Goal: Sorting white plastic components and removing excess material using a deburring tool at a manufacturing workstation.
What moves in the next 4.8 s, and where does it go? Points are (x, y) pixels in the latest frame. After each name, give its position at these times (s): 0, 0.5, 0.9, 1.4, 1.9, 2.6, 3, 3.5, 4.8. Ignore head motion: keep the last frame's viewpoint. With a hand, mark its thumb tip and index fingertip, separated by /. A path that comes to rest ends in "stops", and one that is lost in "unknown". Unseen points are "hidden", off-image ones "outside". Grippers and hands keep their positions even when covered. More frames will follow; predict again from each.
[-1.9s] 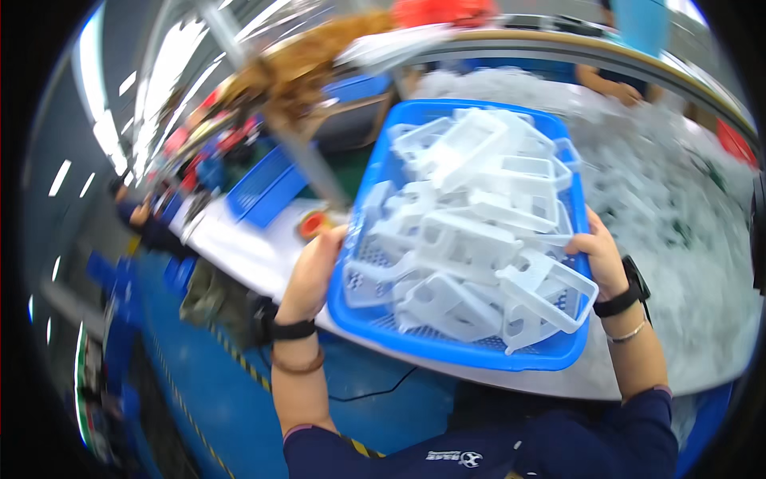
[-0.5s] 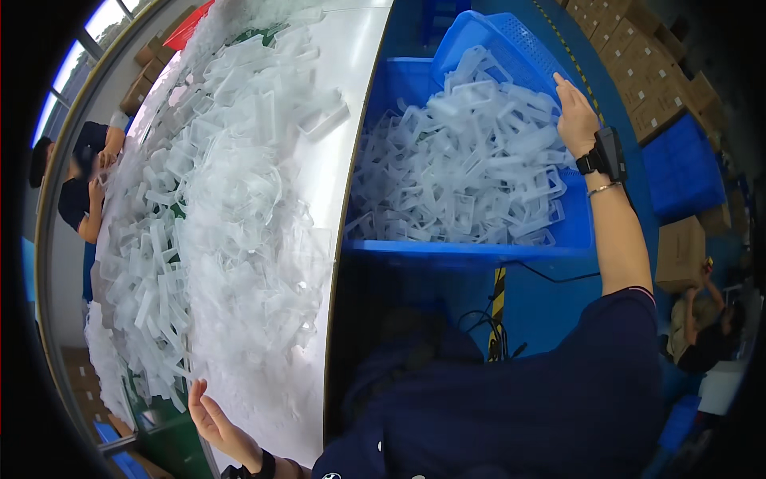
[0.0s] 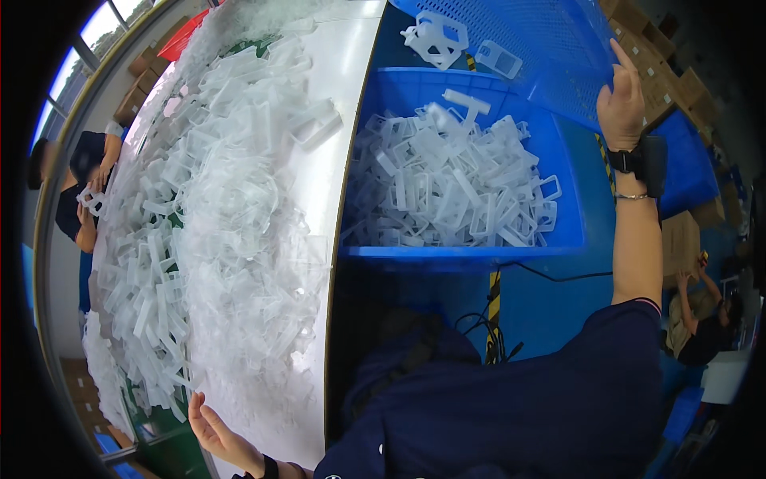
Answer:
blue perforated plastic basket: (527, 36) (411, 42) (195, 424) outside (184, 445) stops
red deburring knife: hidden hidden outside (242, 452) (204, 453) (239, 299) stops
handful of white plastic frames: hidden hidden hidden hidden hidden (379, 224) (379, 224) (379, 224) (442, 130)
left hand: (201, 409)/(195, 395) (214, 448)/(194, 432) outside outside outside (204, 286)/(231, 292) (201, 293)/(228, 299) stops
right hand: (611, 73)/(605, 66) (576, 1)/outside (169, 410)/(140, 383) (244, 450)/(235, 442) (224, 442)/(214, 429) (497, 136)/(499, 129) (418, 185)/(429, 147) (392, 231)/(383, 217) (443, 134)/(447, 124)

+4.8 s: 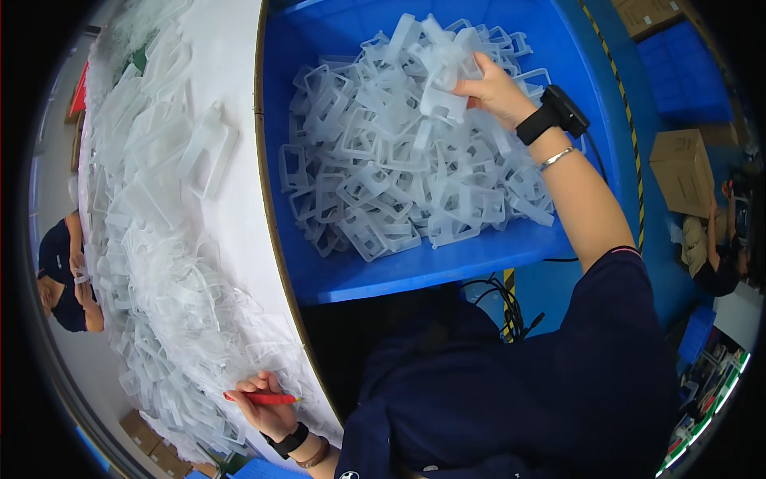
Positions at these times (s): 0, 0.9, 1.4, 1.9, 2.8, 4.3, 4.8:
red deburring knife: (263, 398) (265, 452) (227, 399) (272, 297) (215, 430) (250, 357) (242, 360)
handful of white plastic frames: (445, 72) (415, 77) (415, 77) hidden hidden hidden hidden
bunch of translucent plastic frames: hidden hidden hidden (98, 254) (98, 254) (104, 280) (104, 346)
left hand: (228, 393)/(253, 391) (240, 476)/(228, 416) (187, 446)/(178, 439) (209, 434)/(202, 438) (208, 426)/(186, 420) (245, 367)/(234, 353) (236, 367)/(224, 355)
right hand: (449, 82)/(450, 58) (305, 454)/(302, 433) (241, 410)/(240, 394) (217, 308)/(228, 305) (202, 413)/(193, 413) (118, 351)/(111, 334) (102, 253)/(115, 224)

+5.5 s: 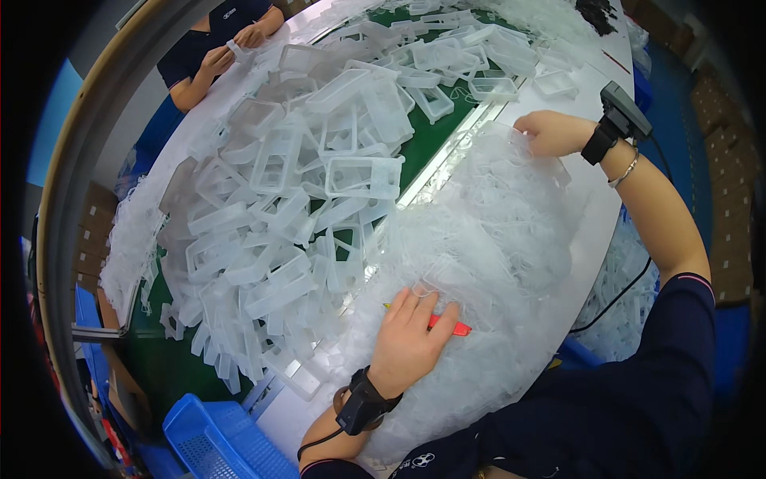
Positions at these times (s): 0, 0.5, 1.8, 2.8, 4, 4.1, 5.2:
red deburring knife: (431, 320) (434, 321) hidden hidden (440, 311) (443, 310) (360, 241)
heap of translucent plastic trimmings: (473, 263) (473, 263) (473, 263) (473, 263) (473, 263) (473, 263) (432, 321)
bunch of translucent plastic frames: (317, 120) (317, 120) (264, 139) (260, 161) stops
white rectangular plastic frame: (539, 156) (509, 28) hidden hidden hidden hidden hidden
left hand: (444, 326)/(453, 306) (444, 327)/(454, 305) (453, 325)/(446, 308) (434, 338)/(430, 329) (443, 307)/(449, 289) (444, 309)/(450, 292) (387, 247)/(357, 243)
right hand: (535, 153)/(519, 139) (513, 14)/(492, 8) (285, 94)/(297, 91) (537, 37)/(539, 38) (402, 61)/(413, 58) (419, 68)/(433, 66) (421, 375)/(396, 322)

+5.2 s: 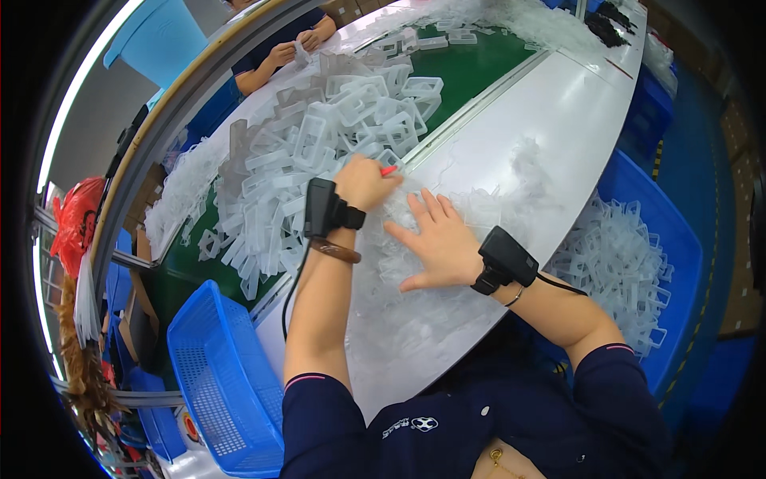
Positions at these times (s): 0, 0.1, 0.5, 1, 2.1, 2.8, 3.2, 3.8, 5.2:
red deburring knife: (382, 174) (361, 165) (301, 190) (314, 194) (314, 223) (288, 287) (314, 343) (401, 260) (362, 285)
heap of translucent plastic trimmings: (431, 251) (431, 243) (435, 218) (505, 146) (513, 149) (510, 162) (510, 162) (510, 162) (472, 182)
left hand: (400, 178)/(380, 177) (381, 172)/(363, 176) (301, 196)/(296, 197) (319, 196)/(315, 181) (308, 226)/(316, 205) (287, 290)/(284, 263) (316, 346)/(316, 324) (391, 264)/(401, 251) (356, 292)/(360, 273)
right hand: (411, 282)/(396, 225) (417, 290)/(398, 232) (463, 209)/(441, 184) (524, 128)/(509, 106) (465, 175)/(465, 172) (370, 392)/(341, 373) (408, 278)/(405, 273) (483, 116)/(486, 111) (452, 133)/(463, 122)

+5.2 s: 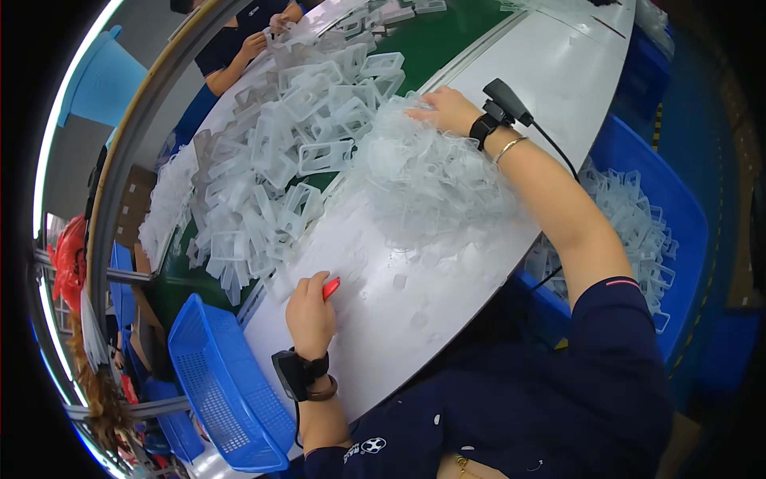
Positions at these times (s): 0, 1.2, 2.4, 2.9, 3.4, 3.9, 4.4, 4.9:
red deburring knife: (328, 289) (309, 281) stops
large blue bin of plastic frames: (616, 234) (599, 275) (648, 218) (643, 226) stops
heap of translucent plastic trimmings: (431, 168) (446, 172) stops
olive green woven sack: hidden hidden hidden (480, 213) (497, 230) (507, 273) (509, 282) (514, 272)
left hand: (325, 294)/(326, 276) (441, 326)/(461, 298) (423, 323)/(443, 296) (412, 334)/(426, 306) (419, 326)/(436, 299) (471, 351)/(488, 331) (476, 333)/(477, 334) (476, 334)/(477, 334)
right hand: (405, 116)/(421, 101) (570, 313)/(582, 306) (649, 246)/(655, 244) (425, 232)/(429, 227) (525, 226)/(519, 227) (553, 303)/(548, 295) (547, 287)/(549, 271) (543, 213)/(560, 192)

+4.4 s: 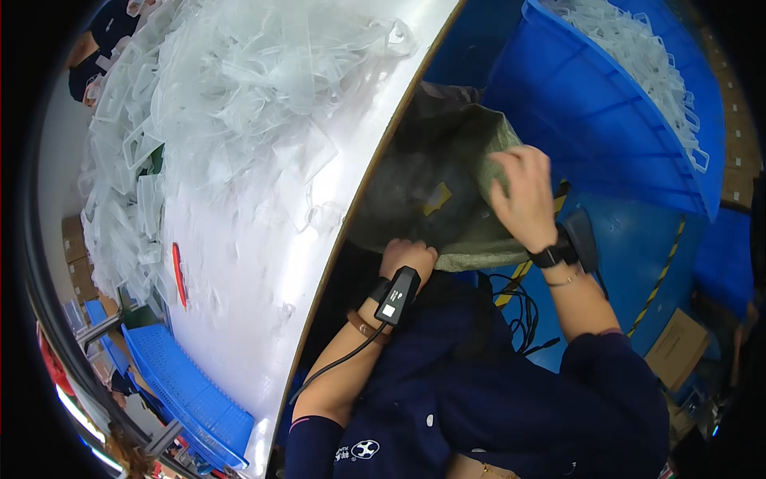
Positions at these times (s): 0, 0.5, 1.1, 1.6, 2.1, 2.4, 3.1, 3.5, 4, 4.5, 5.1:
heap of translucent plastic trimmings: (263, 72) (263, 72) (263, 72) (190, 125) (419, 183) (402, 232) (402, 232) (402, 232) (402, 232) (402, 232) hidden
olive green woven sack: (437, 186) (449, 167) (450, 205) (442, 197) (456, 173) (441, 176) (451, 180) (478, 193) (456, 202) (466, 196) (491, 210)
left hand: (421, 261)/(423, 261) (421, 263)/(423, 262) (431, 263)/(431, 260) (424, 259)/(425, 256) (423, 263)/(428, 258) (421, 263)/(426, 260) (421, 265)/(425, 262) (438, 260)/(436, 258) (428, 263)/(430, 260) (432, 259)/(435, 257) (442, 260)/(441, 256)
right hand: (502, 181)/(498, 157) (480, 80)/(498, 50) (191, 129)/(193, 61) (260, 122)/(226, 77) (427, 199)/(445, 165) (442, 201)/(436, 180) (390, 16)/(397, 9) outside (435, 115)/(438, 115) outside outside

